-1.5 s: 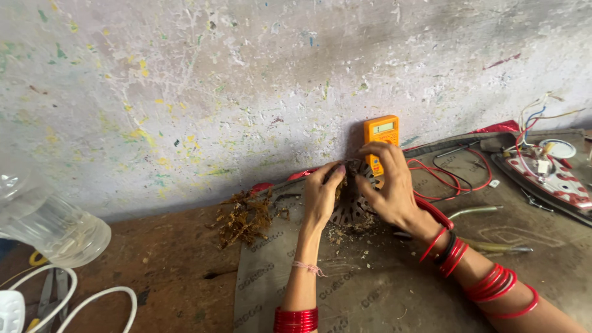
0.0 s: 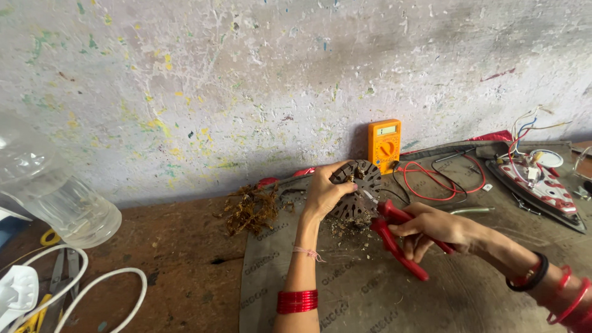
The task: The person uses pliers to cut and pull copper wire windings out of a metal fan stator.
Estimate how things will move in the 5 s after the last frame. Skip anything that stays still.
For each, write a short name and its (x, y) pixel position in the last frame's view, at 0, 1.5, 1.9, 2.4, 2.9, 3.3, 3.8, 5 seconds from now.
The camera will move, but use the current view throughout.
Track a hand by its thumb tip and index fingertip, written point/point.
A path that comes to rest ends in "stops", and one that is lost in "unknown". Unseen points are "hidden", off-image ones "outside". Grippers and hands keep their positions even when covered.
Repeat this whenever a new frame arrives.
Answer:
red-handled cutting pliers: (391, 223) (378, 206) (383, 212) (402, 195) (414, 196) (425, 196) stops
left hand: (355, 188)/(355, 164) (355, 188)/(362, 171) (358, 191)/(365, 169) (363, 183)/(361, 167) (369, 187)/(364, 169) (363, 189)/(363, 171) (359, 190)/(363, 170) (345, 161)/(354, 163)
right hand: (396, 225)/(397, 233) (379, 212)/(390, 224) (379, 214)/(376, 218) (392, 202)/(394, 204) (402, 208)/(421, 196) (359, 171)/(357, 160) (368, 166)/(367, 161) (351, 189)/(359, 165)

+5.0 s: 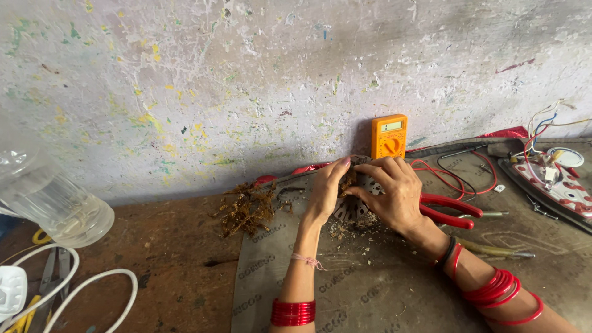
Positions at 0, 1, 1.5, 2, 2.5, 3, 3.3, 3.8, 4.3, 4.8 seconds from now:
left hand: (345, 161)/(355, 162) (350, 158)/(355, 179) (349, 160)/(355, 178) (346, 162)/(349, 184) (351, 162)/(355, 181) (350, 160)/(354, 169) (343, 159)/(347, 176) (363, 178)/(360, 167) (365, 185)/(360, 169) (358, 176)/(355, 168)
right hand: (350, 191)/(359, 166) (347, 189)/(360, 153) (354, 181)/(358, 155) (364, 167)/(360, 157) (363, 175)/(359, 156) (355, 183)/(357, 158) (361, 173)/(359, 156) (364, 169)/(364, 158) (373, 159)/(363, 155) (361, 179)/(365, 159)

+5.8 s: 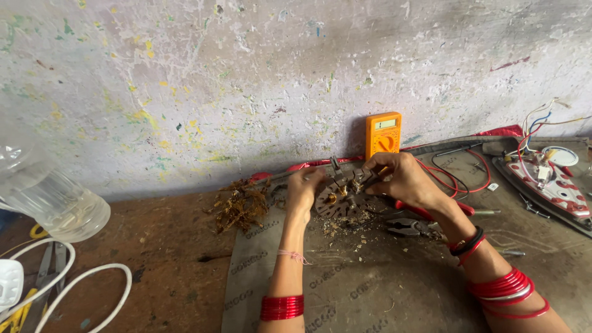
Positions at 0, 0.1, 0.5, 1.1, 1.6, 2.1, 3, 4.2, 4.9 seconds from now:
round slotted metal fan stator: (344, 192) (344, 194) (343, 198) (340, 194) (340, 193) (334, 193) (329, 198) stops
red-handled cutting pliers: (412, 205) (412, 205) (412, 205) (412, 205) (412, 205) (421, 214) (378, 244) (355, 221) (361, 237)
left hand: (323, 167)/(323, 169) (327, 172)/(332, 176) (328, 168)/(332, 171) (342, 181)/(339, 170) (330, 197)/(322, 193) (329, 212)/(322, 215) (337, 224)/(331, 221) (340, 225)/(336, 222) (327, 216)/(323, 215)
right hand: (370, 192)/(366, 173) (371, 196)/(368, 178) (369, 198)/(359, 186) (397, 199)/(405, 189) (424, 224)/(415, 187) (433, 222)/(420, 188) (394, 214)/(420, 210) (374, 205)/(392, 198) (392, 214)/(391, 198)

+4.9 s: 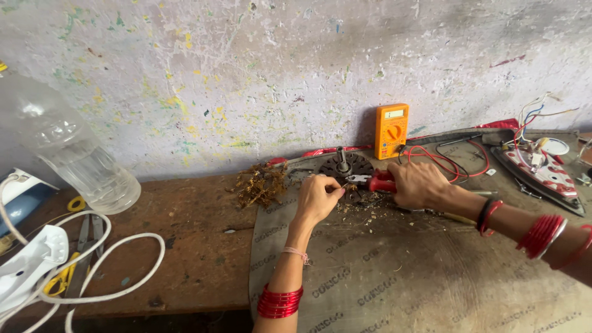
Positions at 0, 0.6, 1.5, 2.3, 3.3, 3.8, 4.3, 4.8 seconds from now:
red-handled cutting pliers: (384, 182) (386, 181) (397, 176) (398, 176) (391, 174) (389, 173) (388, 160) (383, 154)
left hand: (343, 191)/(339, 191) (348, 162)/(347, 162) (354, 172)/(344, 157) (358, 187)/(351, 179) (346, 189)/(344, 184) (355, 176)/(340, 173) (344, 159)/(343, 163) (345, 157)/(345, 162)
right hand: (401, 189)/(399, 177) (403, 185)/(398, 170) (416, 173)/(411, 162) (413, 185)/(407, 174) (409, 184)/(396, 163) (409, 180)/(395, 158) (401, 161)/(393, 139) (398, 150)/(387, 130)

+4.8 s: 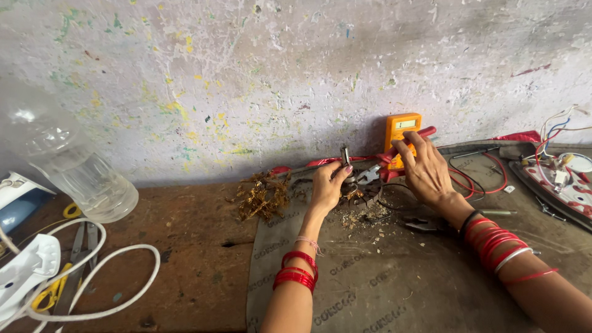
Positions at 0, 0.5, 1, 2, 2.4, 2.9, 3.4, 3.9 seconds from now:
left hand: (351, 167)/(350, 172) (351, 167)/(351, 170) (351, 167)/(353, 170) (351, 168)/(353, 169) (351, 168)/(352, 168) (352, 167)/(351, 169) (359, 188)/(341, 191) (355, 190)/(354, 186)
right hand: (409, 162)/(397, 140) (406, 167)/(395, 142) (403, 166)/(395, 145) (401, 163)/(396, 148) (397, 172)/(395, 154) (389, 176)/(403, 154) (413, 164)/(409, 146) (411, 166)/(407, 141)

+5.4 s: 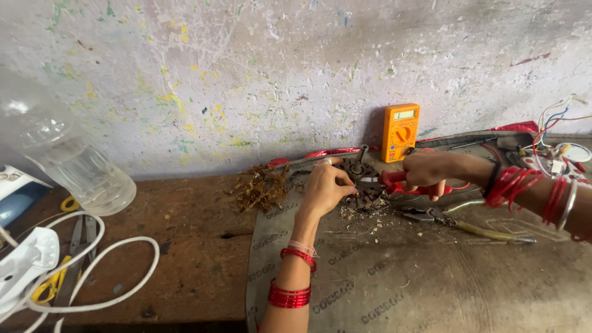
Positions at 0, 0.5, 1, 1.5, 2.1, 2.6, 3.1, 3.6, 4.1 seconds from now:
red-handled cutting pliers: (396, 182) (395, 183) (393, 186) (393, 187) (392, 193) (428, 182) (371, 187) (418, 162) (415, 184)
left hand: (354, 190)/(351, 185) (354, 191)/(352, 185) (350, 188)/(346, 186) (350, 189)/(346, 185) (347, 186)/(343, 183) (350, 195)/(345, 184) (339, 183)/(340, 172) (298, 174)/(284, 147) (360, 166)/(346, 155)
right hand: (409, 188)/(423, 192) (408, 193)/(417, 194) (402, 196)/(413, 198) (394, 200)/(420, 201) (395, 210)/(403, 214) (424, 195)/(444, 196) (372, 199)/(389, 189) (418, 170)/(423, 147) (419, 202)/(414, 169)

